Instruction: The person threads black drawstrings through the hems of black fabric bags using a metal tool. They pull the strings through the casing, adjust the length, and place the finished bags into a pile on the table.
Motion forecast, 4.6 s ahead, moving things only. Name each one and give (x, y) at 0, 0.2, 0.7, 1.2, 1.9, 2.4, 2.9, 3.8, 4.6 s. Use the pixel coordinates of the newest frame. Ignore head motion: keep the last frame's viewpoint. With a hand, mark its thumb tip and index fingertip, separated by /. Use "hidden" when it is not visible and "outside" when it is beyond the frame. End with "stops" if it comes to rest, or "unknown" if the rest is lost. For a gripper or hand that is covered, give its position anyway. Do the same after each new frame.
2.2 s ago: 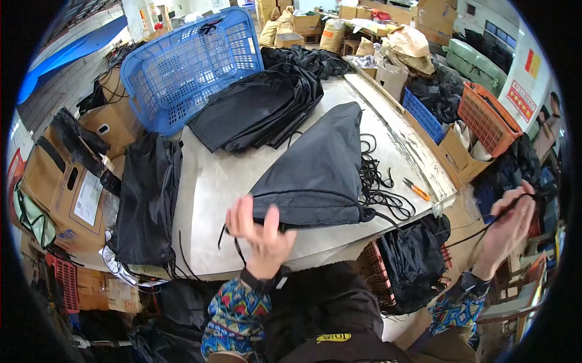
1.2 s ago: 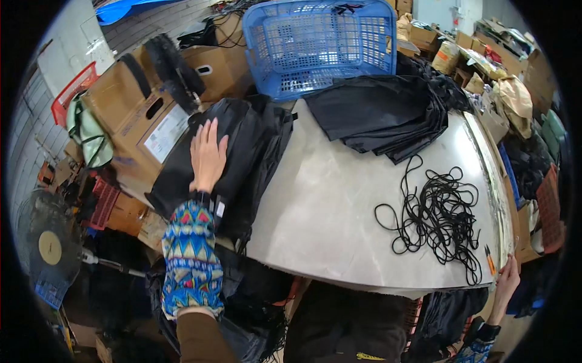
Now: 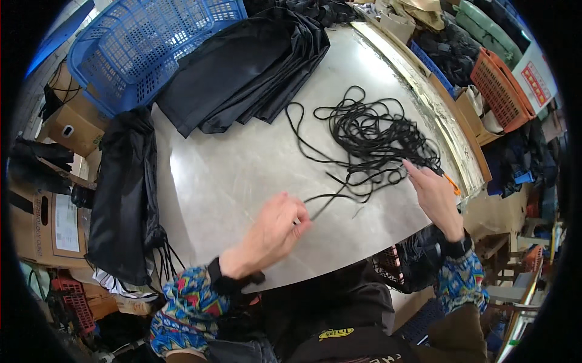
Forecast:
metal wire threading tool: (405, 177) (415, 177) (438, 178) (444, 187) (418, 257) (370, 284) (364, 275) (346, 296) (346, 297)
black drawstring cord: (332, 195) (360, 221) (320, 252) (324, 250) (337, 275) (389, 257) (374, 221) (384, 231) (384, 233)
left hand: (308, 230)/(303, 218) (357, 256)/(355, 250) (136, 300)/(148, 304) (169, 291)/(179, 286) (254, 284)/(268, 275) (309, 304)/(321, 276) (304, 283)/(315, 273) (318, 289)/(318, 282) (317, 294)/(325, 280)
right hand: (418, 182)/(409, 163) (374, 258)/(363, 246) (442, 178)/(442, 167) (449, 180)/(440, 185) (393, 264)/(391, 264) (337, 299)/(324, 285) (362, 286)/(356, 287) (354, 297)/(347, 307) (353, 297)/(351, 309)

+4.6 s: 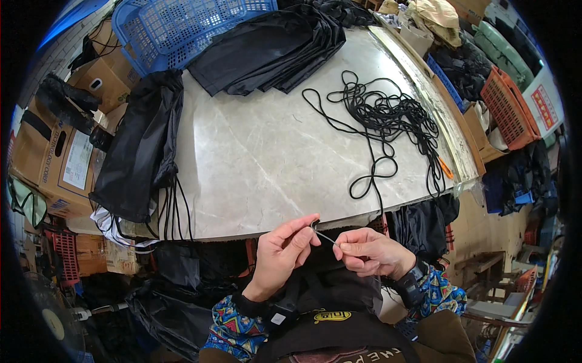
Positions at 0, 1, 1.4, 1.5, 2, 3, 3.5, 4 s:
black fabric drawstring bag: (255, 49) (256, 46) (281, 80) (292, 114) (299, 135) (304, 111) (324, 120) (333, 128)
metal wire threading tool: (336, 242) (423, 185) (394, 191) (375, 194) (365, 224) (360, 229) (355, 201) (358, 203)
black drawstring cord: (375, 179) (376, 166) (375, 173) (371, 172) (374, 177) stops
left hand: (309, 231)/(317, 221) (243, 70)/(244, 67) (283, 131)/(285, 120) (305, 178)/(308, 164) (277, 226)/(270, 223) (300, 185)/(297, 182) (312, 181)/(314, 188) (323, 195)/(324, 203)
right hand: (343, 244)/(340, 257) (428, 181)/(420, 194) (397, 192)/(390, 199) (379, 199)/(373, 198) (368, 227)/(359, 227) (363, 234)/(355, 238) (342, 212)/(349, 200) (346, 206)/(349, 200)

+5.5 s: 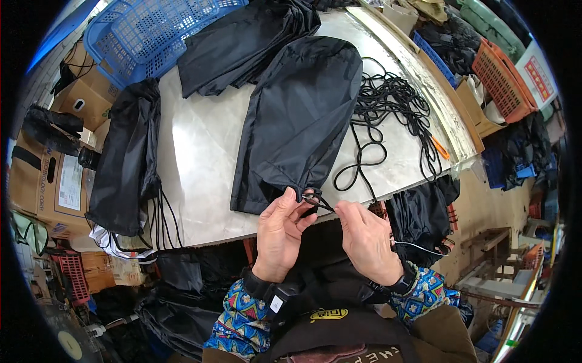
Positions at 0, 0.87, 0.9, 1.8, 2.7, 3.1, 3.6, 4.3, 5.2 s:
black fabric drawstring bag: (298, 118) (295, 119) (295, 119) (291, 119) (306, 135) (349, 109) (313, 113) (306, 129) (317, 131)
metal wire threading tool: (341, 213) (327, 226) (327, 228) (324, 211) (341, 228) (239, 62) (520, 203) (356, 200) (346, 208)
black drawstring cord: (360, 166) (359, 166) (359, 166) (361, 166) (374, 192) (371, 177) (368, 160) (209, 137) (217, 151)
left hand: (287, 193)/(298, 193) (287, 192)/(287, 193) (287, 193)/(288, 193) (267, 189)/(274, 190) (299, 192)/(308, 208) (337, 199)/(333, 194) (239, 185)/(241, 178) (316, 216)/(314, 225) (324, 226)/(330, 218)
right hand: (342, 216)/(342, 207) (332, 229)/(329, 228) (332, 229)/(329, 228) (348, 228)/(345, 220) (353, 227)/(351, 227) (347, 214)/(341, 208) (521, 196)/(513, 189) (346, 213)/(340, 212) (340, 222)/(346, 220)

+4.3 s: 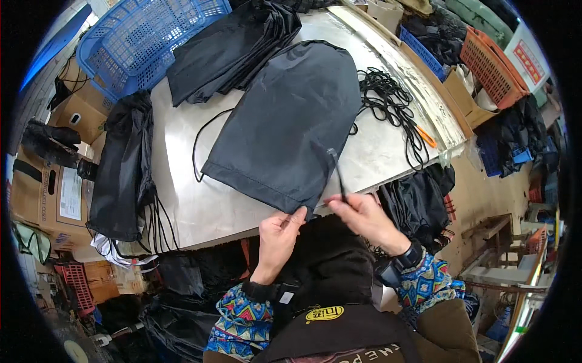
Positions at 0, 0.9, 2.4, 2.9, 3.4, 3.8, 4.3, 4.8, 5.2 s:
black fabric drawstring bag: (289, 127) (295, 128) (323, 106) (279, 77) (285, 98) (284, 117) (342, 104) (367, 137) (336, 118)
metal wire threading tool: (343, 192) (332, 200) (342, 215) (315, 214) (324, 223) (344, 225) (369, 205) (401, 177) (430, 148)
black drawstring cord: (198, 141) (208, 153) (220, 138) (306, 171) (235, 159) (196, 153) (247, 108) (247, 137) (248, 159)
left hand: (303, 210)/(303, 220) (311, 219)/(316, 210) (310, 191)/(311, 194) (235, 172)/(252, 170) (276, 206)/(281, 210) (280, 179)/(288, 194) (342, 203)/(337, 198) (280, 176)/(288, 170) (296, 186)/(288, 171)
right hand: (333, 205)/(328, 206) (327, 214)/(334, 212) (349, 231)/(347, 221) (342, 233)/(337, 221) (342, 232)/(341, 232) (355, 236)/(351, 233) (363, 169)/(364, 144) unknown

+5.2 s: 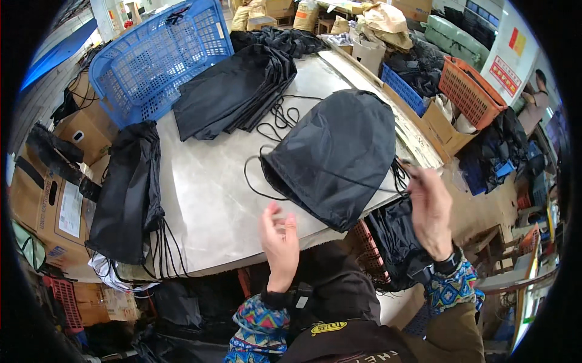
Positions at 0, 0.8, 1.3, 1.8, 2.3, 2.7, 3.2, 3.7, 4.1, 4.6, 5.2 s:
black fabric drawstring bag: (335, 156) (335, 156) (335, 156) (335, 156) (335, 156) (335, 156) (320, 152) (298, 146) (276, 145) (270, 152) (270, 152)
metal wire threading tool: (406, 172) (362, 180) (345, 194) (371, 209) (343, 219) (430, 212) (389, 224) (361, 197) (379, 192) (378, 209) (344, 216)
black drawstring cord: (259, 191) (268, 196) (264, 199) (266, 211) (259, 191) (245, 195) (262, 212) (199, 206) (192, 225) stops
black drawstring cord: hidden hidden hidden hidden hidden hidden hidden hidden hidden (377, 184) (336, 220)
left hand: (299, 215)/(291, 203) (315, 232)/(317, 229) (298, 235)/(301, 230) (249, 227)/(244, 218) (339, 257)/(336, 255) (215, 237)/(219, 235) (252, 182)/(253, 173) (183, 214)/(179, 204) (274, 220)/(275, 204) (345, 245)/(347, 238) (311, 227)/(321, 227)
right hand: (414, 186)/(410, 170) (373, 187)/(372, 175) (369, 202)/(365, 184) (377, 229)/(364, 213) (354, 215)/(347, 220) (468, 159)/(464, 152) (362, 214)/(359, 197) (358, 196)/(352, 181) (371, 198)/(377, 187) (383, 211)/(384, 206) (349, 231)/(343, 213)

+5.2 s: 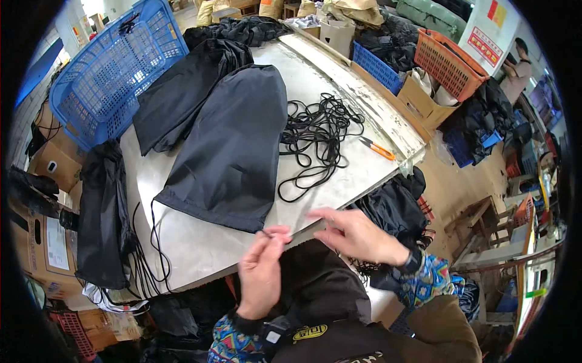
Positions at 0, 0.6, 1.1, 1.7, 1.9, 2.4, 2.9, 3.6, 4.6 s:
black fabric drawstring bag: (229, 150) (229, 150) (229, 150) (229, 150) (229, 150) (229, 150) (229, 150) (241, 155) (241, 159)
metal wire threading tool: (314, 221) (324, 229) (296, 267) (307, 256) (301, 253) (297, 259) (305, 321) (290, 231) (283, 242)
black drawstring cord: (305, 227) (336, 194) (339, 196) (341, 196) (341, 197) (342, 197) (283, 288) (353, 187) (351, 188)
left hand: (276, 239)/(287, 238) (270, 249)/(279, 250) (262, 254)/(269, 246) (274, 258)/(280, 254) (278, 260)/(284, 257) (281, 262)/(285, 257) (267, 248)/(269, 248) (260, 223)/(263, 238) (259, 226)/(263, 233)
right hand: (321, 236)/(313, 216) (323, 237)/(309, 238) (301, 277)/(289, 274) (309, 261)/(299, 251) (308, 258)/(299, 246) (308, 264)/(294, 252) (313, 318)/(307, 315) (282, 241)/(286, 225) (291, 248)/(296, 247)

